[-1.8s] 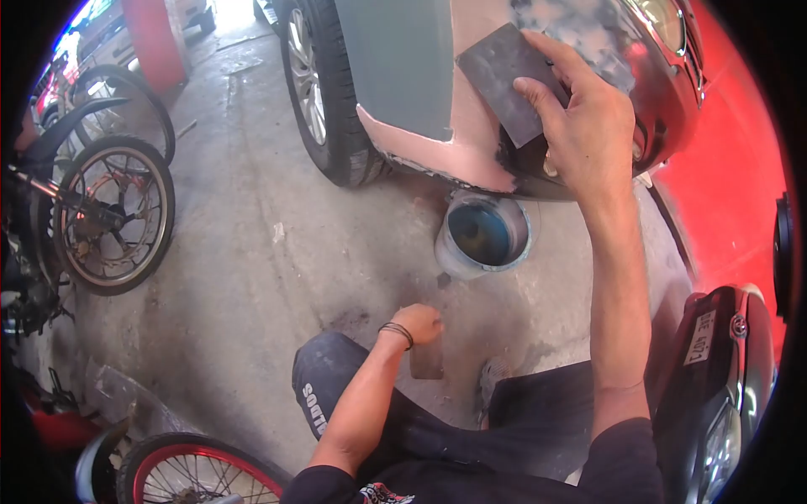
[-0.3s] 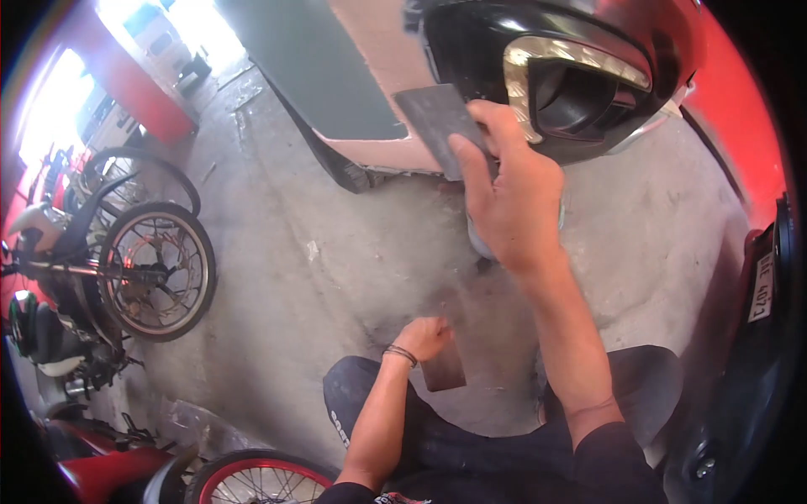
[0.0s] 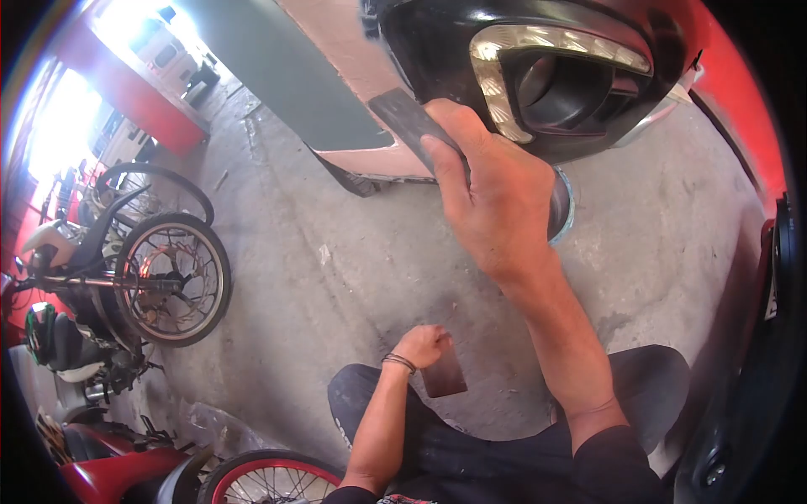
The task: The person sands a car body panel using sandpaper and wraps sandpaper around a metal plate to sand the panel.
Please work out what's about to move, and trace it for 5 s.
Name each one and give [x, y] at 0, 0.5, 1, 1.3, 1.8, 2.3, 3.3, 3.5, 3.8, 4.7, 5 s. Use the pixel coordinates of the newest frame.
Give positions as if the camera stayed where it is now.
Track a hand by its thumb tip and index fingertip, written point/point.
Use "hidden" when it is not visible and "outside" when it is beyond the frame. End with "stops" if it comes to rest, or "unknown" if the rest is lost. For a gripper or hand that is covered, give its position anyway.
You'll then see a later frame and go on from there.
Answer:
dark gray rectangular metal plate: [414, 129] [417, 136] [416, 133] [414, 131] [390, 111] [382, 87] [371, 65] [365, 61] [372, 77] [360, 49] [365, 48]
thin shiny brownish metal plate: [443, 369] [442, 372] [440, 372] [441, 372] [443, 371] [452, 364] [452, 360] stops
left hand: [448, 341]/[444, 338] [447, 342]/[444, 340] [445, 342]/[442, 340] [449, 344]/[444, 343] [451, 342]/[446, 341] [463, 333]/[454, 331] [462, 331]/[453, 330] stops
right hand: [435, 145]/[435, 116] [442, 150]/[446, 121] [440, 143]/[445, 115] [440, 142]/[445, 114] [417, 123]/[422, 94] [425, 88]/[398, 46] [393, 114]/[393, 33] [394, 115]/[395, 32] [421, 91]/[399, 40] [416, 73]/[388, 6] [422, 75]/[389, 16]

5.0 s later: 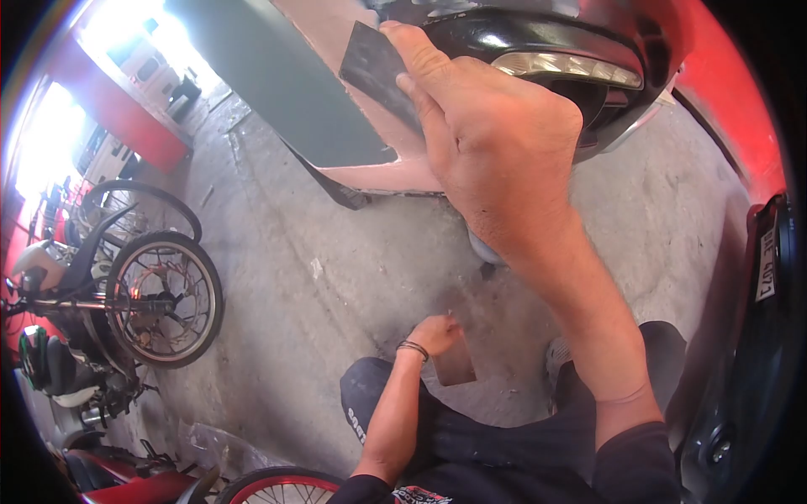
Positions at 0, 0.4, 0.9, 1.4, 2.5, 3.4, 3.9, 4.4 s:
dark gray rectangular metal plate: [383, 73] [378, 75] [378, 78] [367, 85] [376, 86] [392, 120] [335, 6] outside
right hand: [436, 100]/[408, 42] [433, 103]/[403, 40] [425, 87]/[397, 39] [418, 86]/[386, 36] [420, 89]/[395, 47] [428, 108]/[416, 69] outside outside

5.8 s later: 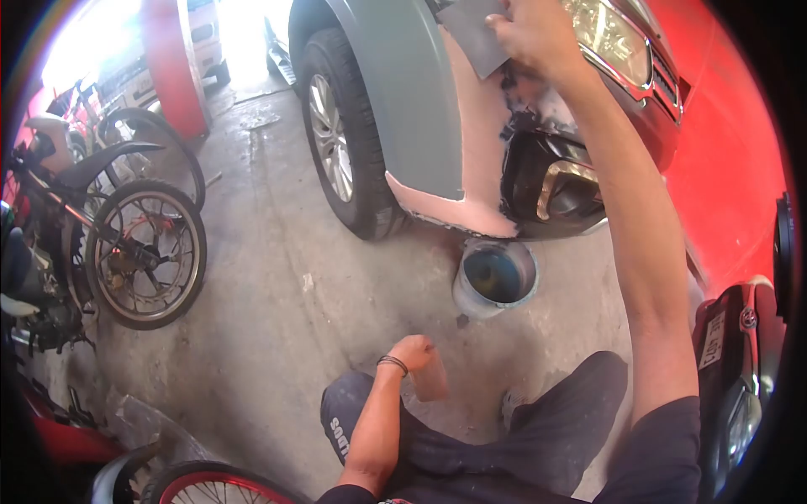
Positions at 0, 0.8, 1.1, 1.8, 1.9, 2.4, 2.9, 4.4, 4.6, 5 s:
dark gray rectangular metal plate: [478, 33] [482, 38] [505, 37] [470, 18] [471, 18] [463, 13] outside [462, 15] [457, 5] [462, 5]
thin shiny brownish metal plate: [429, 375] [432, 367] [439, 363] [444, 364] [444, 364] [436, 361] stops
left hand: [433, 350]/[429, 350] [436, 342]/[433, 343] [445, 339]/[440, 338] [453, 338]/[446, 337] [451, 337]/[444, 336] [442, 336]/[436, 334] stops
right hand: [495, 20]/[507, 12] [488, 20]/[499, 5] [513, 36]/[522, 40] [457, 7]/[482, 7] [462, 10]/[487, 7] [453, 1]/outside outside [451, 4]/outside outside outside

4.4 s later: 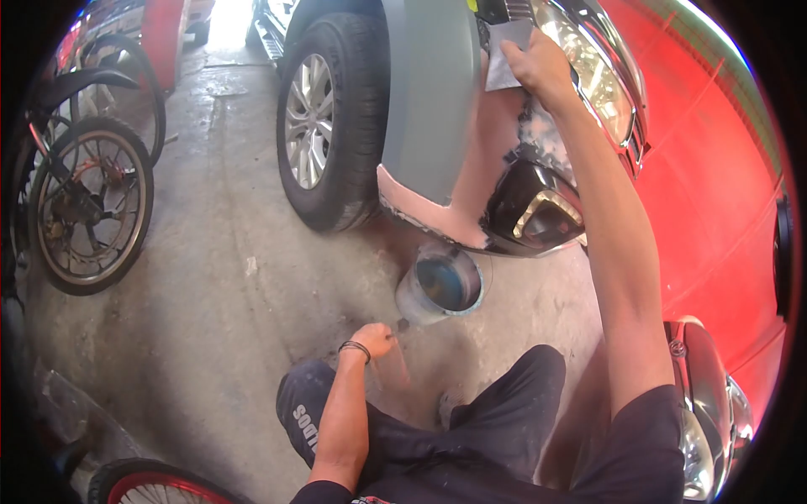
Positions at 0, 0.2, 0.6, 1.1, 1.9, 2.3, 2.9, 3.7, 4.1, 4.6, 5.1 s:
dark gray rectangular metal plate: [508, 54] [506, 44] [509, 46] [507, 43] [513, 45] [515, 48] [535, 110] [516, 106] [505, 101] [509, 139] [541, 127]
right hand: [507, 43]/[513, 40] [501, 32]/[513, 34] [504, 28]/[518, 34] [501, 24]/[509, 22] [509, 36]/[537, 2] [512, 42]/[531, 17] [531, 96]/[536, 89] [516, 101]/[533, 99] [512, 100]/[528, 89] [515, 131]/[535, 122] [551, 117]/[563, 113]

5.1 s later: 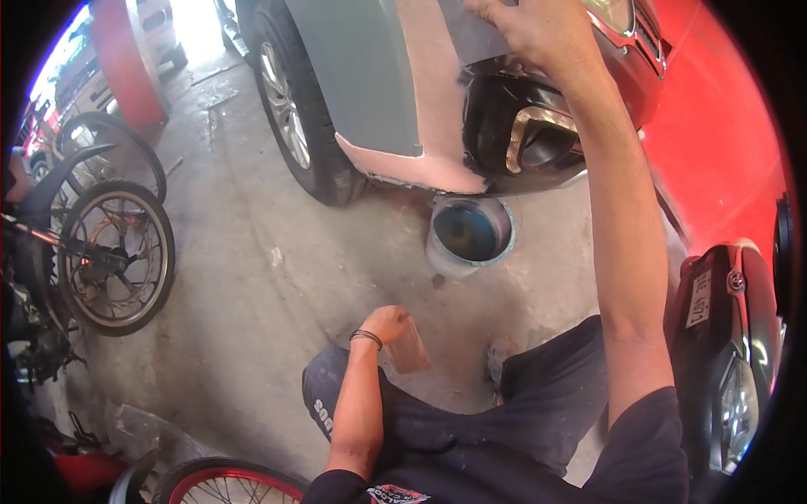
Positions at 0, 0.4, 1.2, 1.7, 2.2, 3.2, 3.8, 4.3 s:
dark gray rectangular metal plate: [477, 25] [439, 40] [502, 214] [506, 329] [474, 327] [451, 279] [558, 155] [475, 17]
thin shiny brownish metal plate: [406, 346] [407, 344] [417, 335] [490, 340] [468, 325] [430, 298] [402, 225] [464, 251]
left hand: [407, 319]/[403, 319] [408, 317]/[403, 319] [417, 309]/[407, 311] [432, 178]/[427, 170] [438, 205]/[430, 159] [423, 274]/[400, 275] [369, 222]/[367, 215] [453, 182]/[466, 192]
right hand: [480, 6]/outside [451, 27]/[475, 15] [514, 221]/[530, 198] [511, 332]/[514, 314] [475, 331]/[469, 315] [453, 270]/[441, 263] [573, 133]/[543, 113] [486, 3]/outside

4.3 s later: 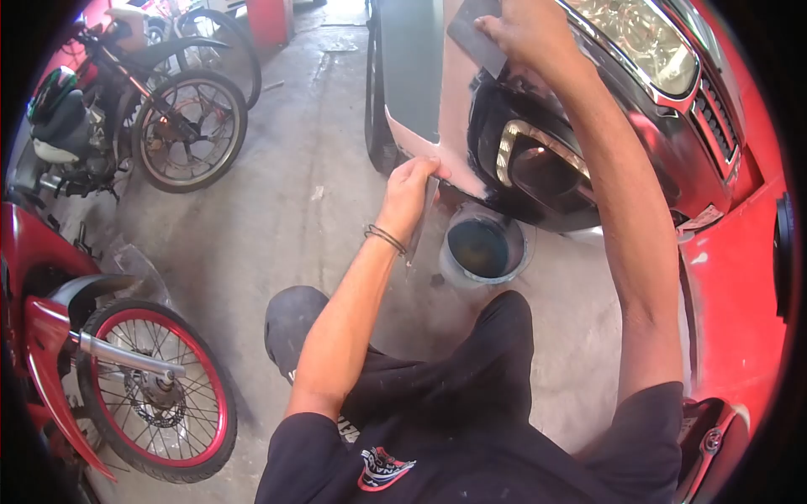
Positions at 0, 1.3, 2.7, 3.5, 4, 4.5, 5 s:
dark gray rectangular metal plate: [482, 33] [472, 97] [457, 102] [461, 107] [465, 103] [470, 87] [479, 86]
thin shiny brownish metal plate: [421, 220] [455, 208] [459, 164] [477, 186] [471, 186] [484, 170] [475, 175]
left hand: [432, 160]/[446, 177] [460, 130]/[474, 147] [442, 116]/[449, 122] [456, 130]/[466, 140] [453, 130]/[469, 142] [466, 109]/[483, 119] [464, 111]/[488, 120]
right hand: [490, 22]/outside [470, 91]/[492, 59] [472, 88]/[491, 86] [478, 81]/[485, 74] [477, 66]/[480, 65] [477, 51]/[471, 37] [485, 52]/[481, 35]

